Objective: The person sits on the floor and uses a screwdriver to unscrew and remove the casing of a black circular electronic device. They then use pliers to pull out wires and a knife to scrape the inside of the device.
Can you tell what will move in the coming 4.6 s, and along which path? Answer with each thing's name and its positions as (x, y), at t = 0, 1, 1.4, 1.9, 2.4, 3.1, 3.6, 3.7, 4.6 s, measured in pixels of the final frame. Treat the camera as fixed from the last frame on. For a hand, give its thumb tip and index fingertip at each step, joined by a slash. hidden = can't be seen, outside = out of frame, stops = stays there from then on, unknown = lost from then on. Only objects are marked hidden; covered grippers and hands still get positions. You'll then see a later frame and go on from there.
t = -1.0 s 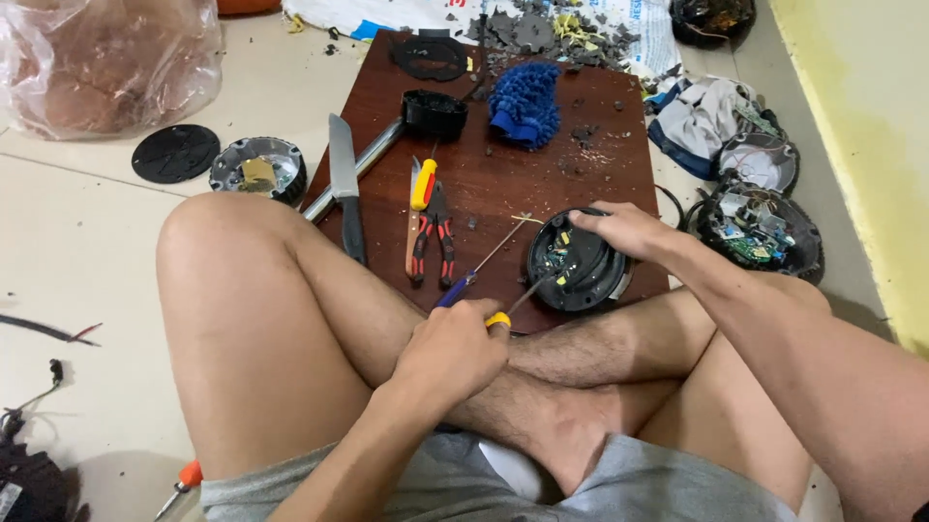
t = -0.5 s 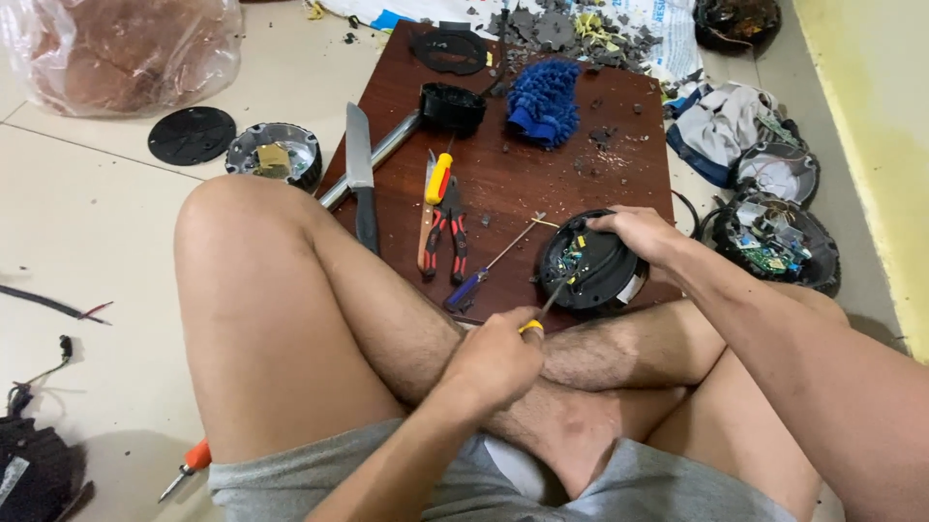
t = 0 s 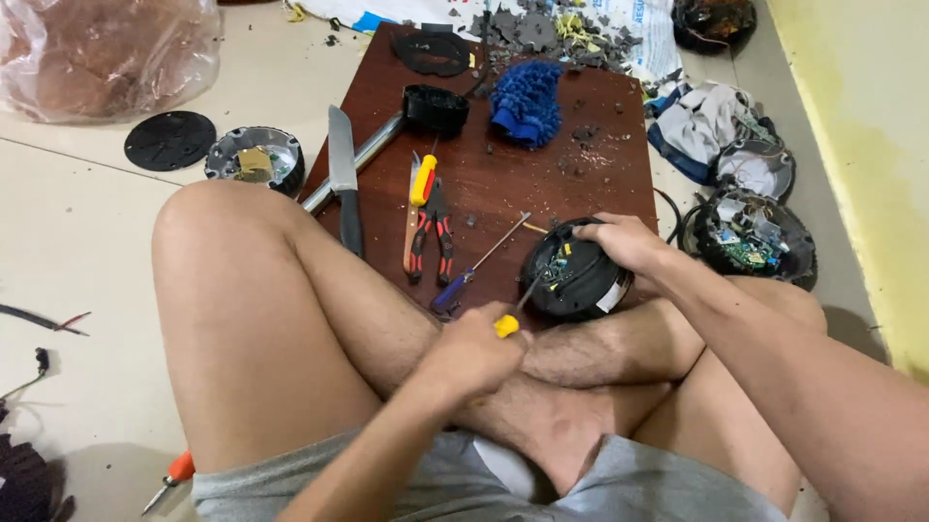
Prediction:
yellow and red screwdriver: (508, 323) (468, 299) (472, 300) (472, 302) (484, 317) (488, 314) (485, 300) (480, 303) (502, 312)
left hand: (521, 336)/(514, 317) (459, 322)/(448, 303) (459, 324)/(454, 306) (459, 325)/(453, 307) (472, 304)/(470, 334) (502, 342)/(463, 313) (508, 315)/(444, 289) (476, 319)/(444, 291) (500, 298)/(500, 325)
right hand: (568, 232)/(576, 228) (552, 228)/(549, 216) (548, 230)/(545, 218) (552, 229)/(548, 216) (551, 231)/(549, 216) (551, 231)/(549, 216) (551, 232)/(559, 216) (553, 233)/(562, 215) (589, 228)/(584, 198)

